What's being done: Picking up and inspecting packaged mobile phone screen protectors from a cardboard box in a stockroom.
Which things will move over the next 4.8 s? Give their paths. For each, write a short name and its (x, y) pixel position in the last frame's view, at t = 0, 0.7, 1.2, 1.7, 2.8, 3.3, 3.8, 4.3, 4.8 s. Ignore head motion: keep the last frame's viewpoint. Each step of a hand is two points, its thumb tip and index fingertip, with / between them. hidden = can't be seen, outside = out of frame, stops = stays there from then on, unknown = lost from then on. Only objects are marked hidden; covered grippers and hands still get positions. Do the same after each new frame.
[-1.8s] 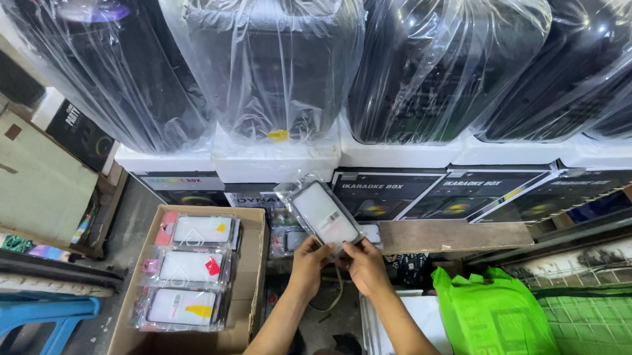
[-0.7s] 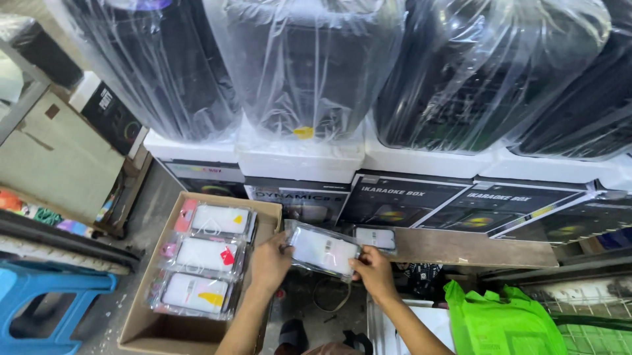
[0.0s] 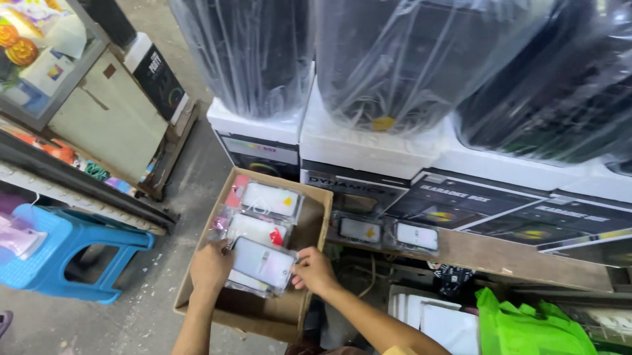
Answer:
packaged phone case with barcode label: (262, 263) (244, 269) (239, 267) (238, 265) (244, 267) stops
packaged phone case with barcode label: (416, 236) (416, 236) (416, 236) (416, 236) (416, 236) (416, 236) (411, 239) (406, 250) (410, 239)
left hand: (229, 251)/(228, 240) (223, 263)/(209, 238) (267, 252)/(252, 225) (265, 248)/(252, 225) (361, 233)/(355, 216) (399, 241)/(402, 238) (408, 242)/(398, 226) (405, 253)/(396, 242) (431, 267)/(431, 253)
right hand: (292, 266)/(298, 256) (276, 270)/(285, 252) (274, 274)/(275, 240) (267, 274)/(270, 241) (375, 255)/(383, 240) (446, 257)/(455, 252) (440, 247)/(450, 242) (434, 258)/(435, 257) (435, 267)/(434, 258)

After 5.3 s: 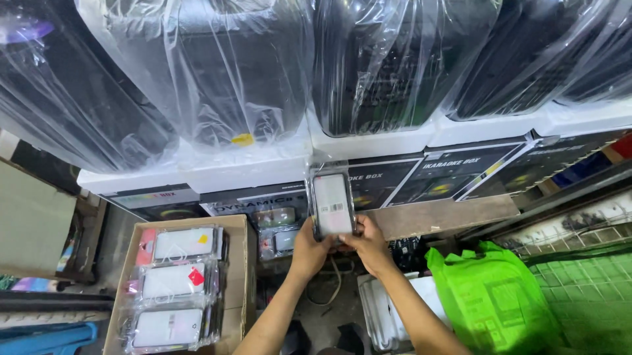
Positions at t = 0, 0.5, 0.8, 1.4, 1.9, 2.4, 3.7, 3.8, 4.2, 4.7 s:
packaged phone case with barcode label: (333, 204) (329, 205) (326, 202) (322, 212) (316, 233) (270, 246) (172, 243) stops
left hand: (332, 235)/(325, 220) (321, 235)/(323, 217) (326, 237)/(316, 216) (320, 234)/(319, 220) (281, 231)/(277, 218) (234, 251)/(230, 241) (140, 256)/(125, 235) (149, 257)/(141, 236) (159, 258)/(157, 239) (161, 261)/(155, 240)
right hand: (343, 235)/(347, 217) (349, 227)/(343, 219) (335, 231)/(339, 215) (348, 230)/(344, 216) (340, 242)/(337, 237) (298, 247)/(298, 237) (203, 248)/(204, 230) (194, 252)/(193, 233) (194, 263)/(191, 243) (196, 263)/(191, 241)

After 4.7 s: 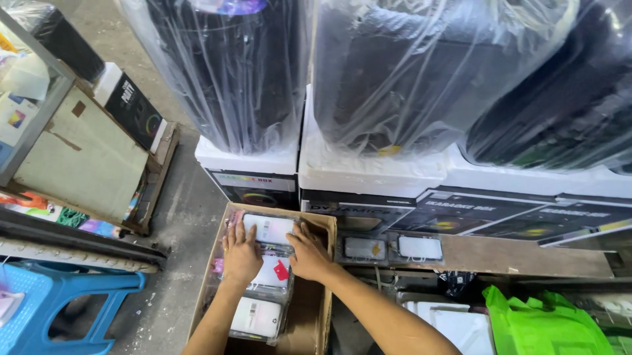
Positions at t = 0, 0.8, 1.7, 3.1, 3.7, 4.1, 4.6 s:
packaged phone case with yellow sticker: (363, 248) (363, 248) (370, 255) (418, 253) (431, 249) (423, 251) (444, 265)
left hand: (256, 246)/(253, 223) (369, 270)/(367, 265) (340, 259)/(346, 258) (425, 287)/(416, 262) (440, 275)/(429, 254) (421, 266)/(418, 263) (409, 248)/(413, 245)
right hand: (291, 258)/(288, 233) (389, 280)/(387, 272) (387, 273)/(392, 263) (426, 282)/(430, 260) (439, 272)/(439, 259) (434, 275)/(431, 262) (464, 278)/(461, 264)

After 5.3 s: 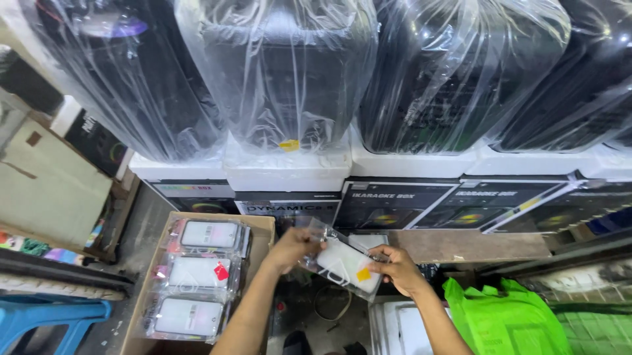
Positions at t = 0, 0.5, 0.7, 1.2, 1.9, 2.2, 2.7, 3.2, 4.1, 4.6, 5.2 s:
packaged phone case with yellow sticker: (347, 263) (335, 256) (322, 262) (246, 268) (191, 266) (191, 264) (192, 264) stops
packaged phone case with white logo: (370, 242) (370, 242) (370, 242) (370, 242) (370, 242) (370, 242) (370, 242) (370, 242) (370, 242) (355, 242) (356, 251)
left hand: (325, 245)/(326, 235) (306, 252)/(305, 243) (294, 256)/(291, 247) (215, 268)/(214, 256) (163, 271)/(150, 245) (181, 274)/(180, 251) (186, 273)/(185, 254) (200, 266)/(198, 247) (328, 255)/(330, 258) (340, 242)/(335, 233) (345, 248)/(330, 238)
right hand: (368, 266)/(366, 255) (366, 258)/(364, 257) (352, 263)/(351, 255) (275, 264)/(275, 259) (220, 274)/(227, 259) (208, 280)/(204, 259) (212, 278)/(206, 263) (229, 270)/(225, 261) (374, 267)/(375, 262) (371, 246)/(378, 237) (378, 255)/(378, 251)

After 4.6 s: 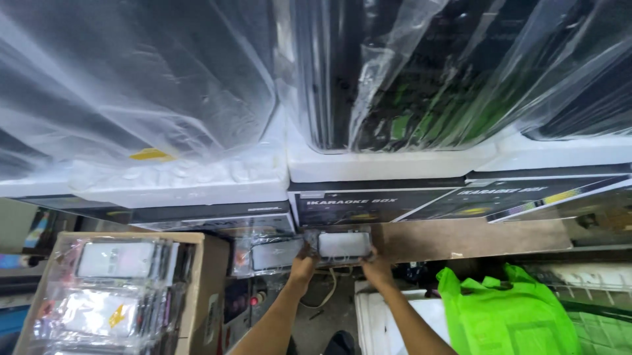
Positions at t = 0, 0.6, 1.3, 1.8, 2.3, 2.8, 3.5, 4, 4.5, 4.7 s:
packaged phone case with white logo: (343, 244) (341, 258) (307, 270) (293, 280) (285, 291) (269, 300) (274, 340) outside outside outside
left hand: (317, 254)/(313, 241) (321, 268)/(303, 252) (296, 337)/(287, 294) (281, 347)/(284, 317) (265, 342)/(266, 316) (259, 350)/(255, 342) (208, 311)/(218, 307) (231, 354)/(238, 333) (219, 331)/(231, 313) (202, 330)/(212, 310)
right hand: (358, 257)/(368, 243) (365, 273)/(366, 265) (318, 326)/(324, 301) (296, 334)/(305, 303) (308, 328)/(316, 309) (317, 335)/(317, 315) outside/(320, 333) (339, 334)/(333, 322) (329, 337)/(326, 323) outside/(309, 327)

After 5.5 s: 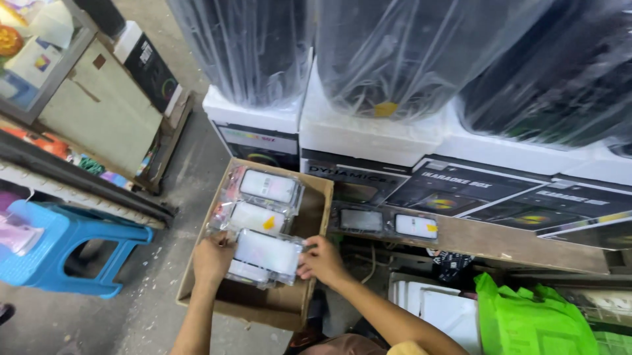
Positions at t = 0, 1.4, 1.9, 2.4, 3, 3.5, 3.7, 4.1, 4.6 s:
packaged phone case with barcode and yellow sticker: (416, 227) (416, 227) (416, 227) (415, 225) (415, 229) (435, 244) (445, 241) (450, 223) (445, 219)
left hand: (234, 242)/(228, 233) (318, 230)/(316, 217) (417, 238)/(409, 228) (411, 217)/(416, 220) (414, 222)/(417, 221) (467, 266)/(459, 255) (470, 269)/(466, 254) (471, 251)/(467, 231) (465, 253)/(466, 234)
right hand: (301, 256)/(305, 244) (341, 239)/(338, 234) (442, 245)/(441, 243) (442, 230)/(444, 226) (446, 233)/(445, 232) (470, 269)/(471, 260) (475, 271)/(485, 255) (476, 254)/(471, 244) (478, 248)/(470, 241)

